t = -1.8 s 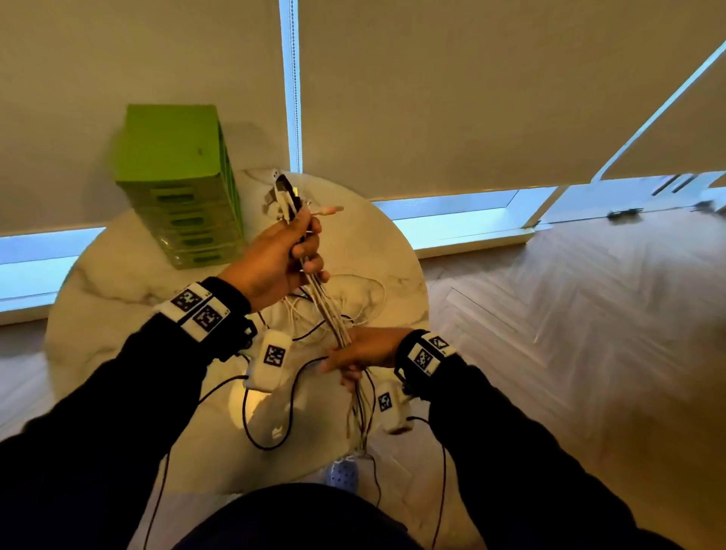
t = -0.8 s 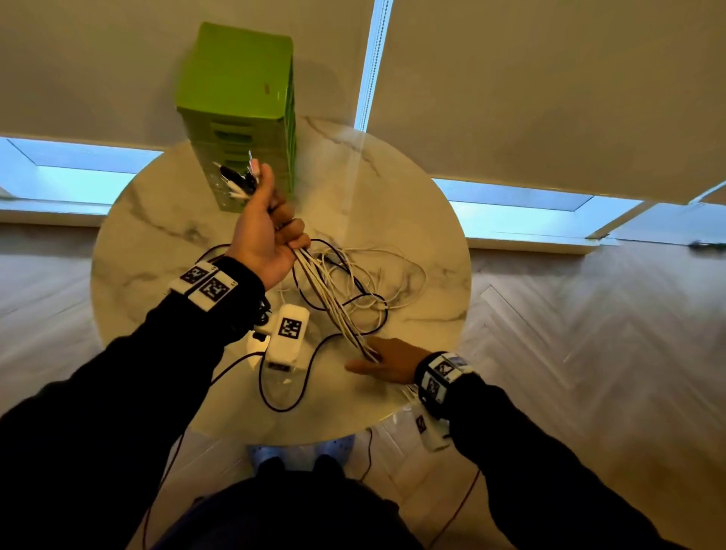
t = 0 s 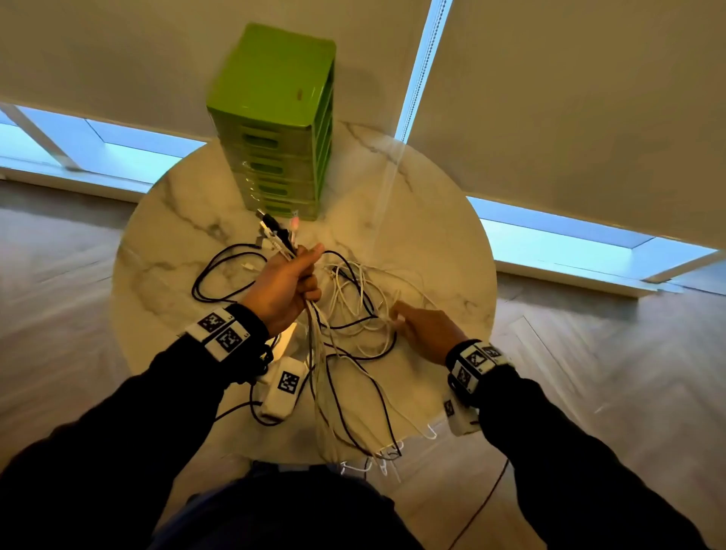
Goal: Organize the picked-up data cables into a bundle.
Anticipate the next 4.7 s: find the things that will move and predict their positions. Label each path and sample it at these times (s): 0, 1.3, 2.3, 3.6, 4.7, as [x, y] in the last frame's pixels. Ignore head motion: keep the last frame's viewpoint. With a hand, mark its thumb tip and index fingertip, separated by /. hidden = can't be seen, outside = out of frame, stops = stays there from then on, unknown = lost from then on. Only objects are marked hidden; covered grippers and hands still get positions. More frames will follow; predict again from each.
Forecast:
bundle of data cables: [319, 340] [305, 354] [244, 326] [210, 278] [230, 302]
white data cable: [372, 308] [315, 287] [324, 228] [282, 279] [287, 255]
black data cable: [365, 318] [365, 318] [365, 318] [323, 309] [315, 330]
left hand: [320, 247]/[297, 261] [300, 244]/[306, 277] [249, 202]/[281, 233] [151, 128]/[176, 175] [240, 187]/[235, 210]
right hand: [396, 317]/[393, 318] [304, 289]/[307, 296] [341, 253]/[342, 269] [331, 308]/[336, 334] [299, 282]/[311, 295]

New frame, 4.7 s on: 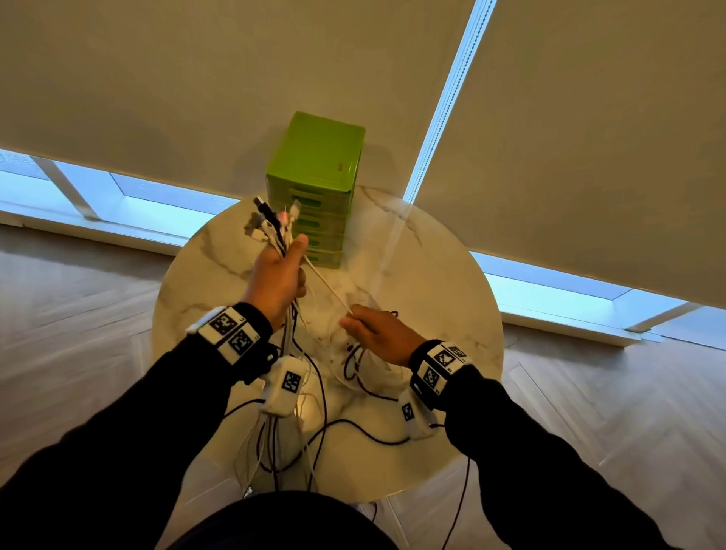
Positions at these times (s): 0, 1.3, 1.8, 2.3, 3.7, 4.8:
bundle of data cables: [288, 335] [385, 361] [440, 398] [451, 388] [560, 448] [582, 499]
white data cable: [336, 295] [462, 305] [519, 411] [473, 389] hidden hidden
black data cable: [355, 363] [409, 348] stops
left hand: [302, 238]/[299, 256] [454, 269]/[441, 269] [508, 304]/[497, 334] [501, 300]/[485, 328] [602, 384]/[575, 408] [653, 452]/[682, 410]
right hand: [342, 319]/[351, 331] [466, 327]/[454, 318] [543, 456]/[530, 456] [466, 399]/[465, 410] [531, 458]/[550, 479] [593, 448]/[597, 457]

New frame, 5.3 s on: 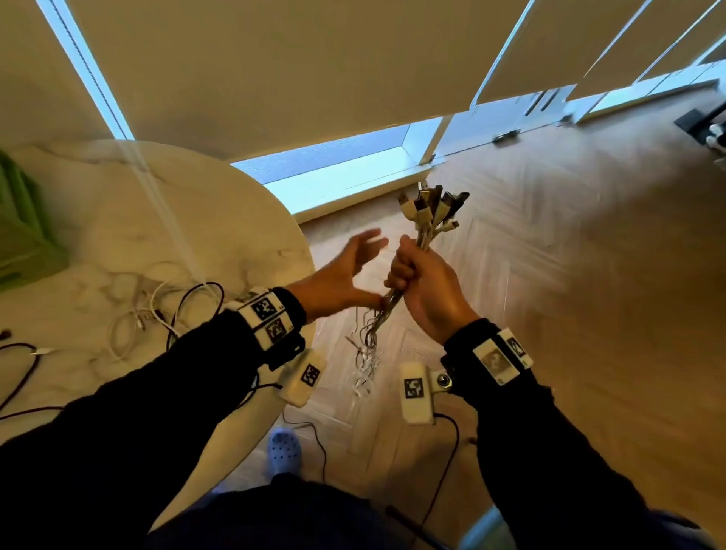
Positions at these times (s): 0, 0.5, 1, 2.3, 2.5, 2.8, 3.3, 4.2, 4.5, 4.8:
bundle of data cables: [386, 306] [446, 260] [366, 322] [61, 340] [44, 359] [49, 372] [67, 364] [88, 385] [95, 383] [102, 377]
white data cable: hidden [148, 302] [148, 302] [148, 302] [148, 302] [148, 302] [148, 302] [148, 302] [122, 264] [140, 282]
black data cable: [193, 304] [193, 304] [193, 304] [193, 304] [193, 304] [193, 304] [121, 258] outside stops
left hand: [393, 305]/[385, 237] [418, 303]/[416, 310] [385, 227]/[399, 234] outside outside outside outside [20, 297]/[13, 328] [34, 297]/[24, 328] [45, 294]/[38, 323]
right hand: [403, 241]/[409, 261] [516, 176]/[530, 201] [360, 239]/[367, 269] [143, 393]/[175, 369] [179, 307]/[210, 306] [157, 301]/[178, 293] [170, 263]/[173, 263] [189, 291]/[193, 276] [155, 253]/[157, 252] [193, 266]/[182, 267]

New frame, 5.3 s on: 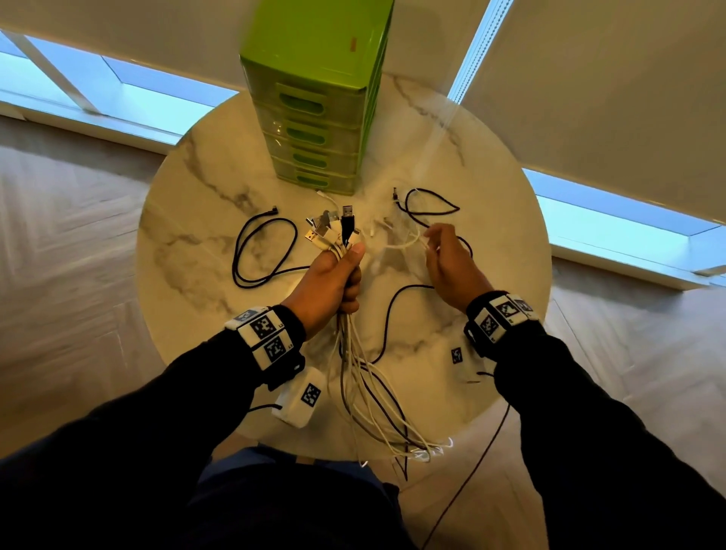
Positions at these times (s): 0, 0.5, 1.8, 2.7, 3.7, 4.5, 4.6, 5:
bundle of data cables: [351, 344] [378, 347] [339, 363] [341, 361] [277, 322] [291, 329] [277, 320] [235, 322]
white data cable: [403, 243] [406, 257] [378, 292] [353, 285] [345, 242] [287, 281] [302, 290] [326, 279]
left hand: [358, 245]/[343, 268] [388, 237]/[393, 258] [354, 269]/[350, 283] [360, 254]/[356, 269] [276, 180]/[284, 220] [275, 196]/[281, 230] [245, 179]/[248, 216] [241, 187]/[239, 209]
right hand: [429, 249]/[424, 238] [422, 258]/[428, 246] [404, 307]/[406, 324] [349, 295]/[343, 286] [380, 248]/[386, 278] [304, 287]/[322, 317] [325, 300]/[344, 334] [378, 262]/[390, 293]

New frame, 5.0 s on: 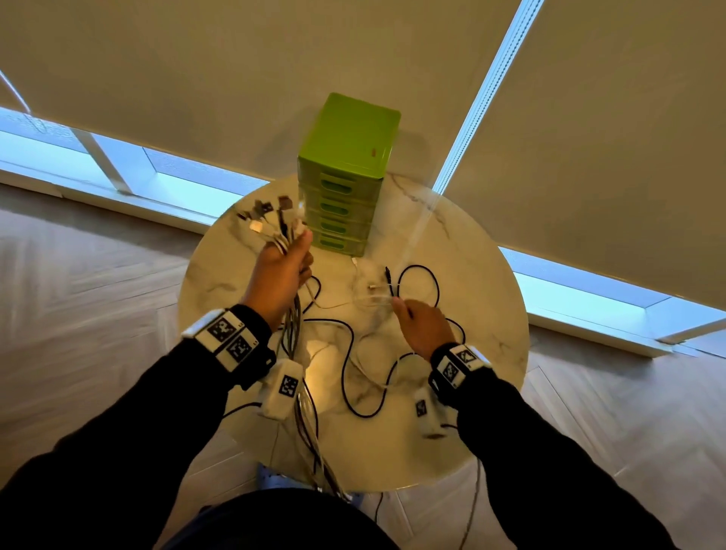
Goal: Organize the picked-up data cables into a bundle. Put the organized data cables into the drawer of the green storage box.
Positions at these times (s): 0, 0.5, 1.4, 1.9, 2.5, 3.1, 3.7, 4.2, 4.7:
bundle of data cables: [292, 331] [316, 348] [431, 391] [485, 420] [472, 412] [494, 417] [473, 360] [467, 335] [439, 351]
white data cable: [361, 301] [343, 277] [481, 365] [503, 472] [523, 392] hidden hidden hidden hidden
left hand: [306, 233]/[306, 246] [339, 258]/[332, 277] [502, 330]/[499, 344] [554, 342]/[551, 365] [531, 319]/[524, 345] [565, 344]/[536, 373] [512, 338]/[518, 286] [488, 320]/[454, 249] [453, 284]/[457, 321]
right hand: [391, 300]/[401, 325] [343, 284]/[344, 310] [457, 373]/[458, 355] [535, 512]/[545, 478] [528, 418]/[511, 417] [463, 432]/[477, 376] [453, 373]/[449, 371] [451, 325]/[444, 339] [406, 359]/[413, 376]

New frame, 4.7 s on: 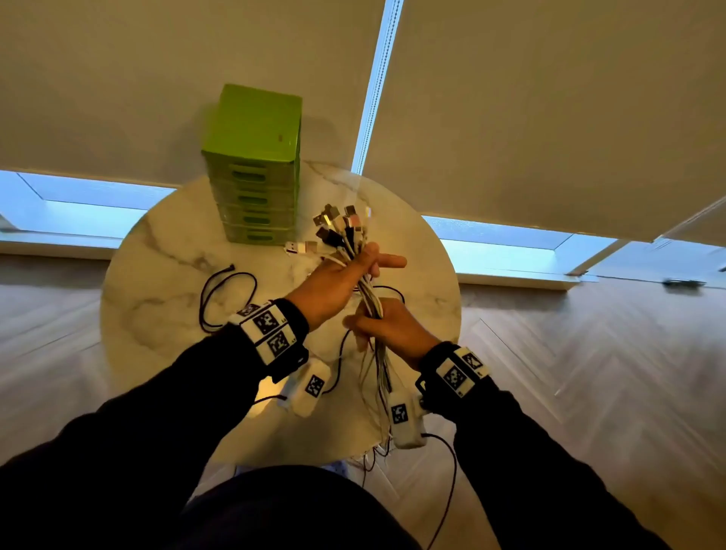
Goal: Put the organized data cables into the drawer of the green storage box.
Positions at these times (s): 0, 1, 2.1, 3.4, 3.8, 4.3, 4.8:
bundle of data cables: [372, 306] [303, 318] [284, 331] [295, 333] [301, 342] [309, 345] [307, 346]
white data cable: [339, 275] [339, 275] [313, 308] [300, 273] [304, 282] [335, 256] [308, 269]
left hand: [371, 242]/[382, 276] [271, 212]/[277, 233] [262, 255]/[259, 274] [293, 247]/[280, 263] [289, 241]/[283, 261] [308, 243]/[304, 263] [307, 242]/[310, 273]
right hand: [345, 323]/[355, 336] [322, 407]/[337, 387] [312, 295]/[322, 297] [312, 283]/[309, 293] [319, 290]/[309, 287] [345, 248]/[341, 256] [311, 278]/[309, 285]

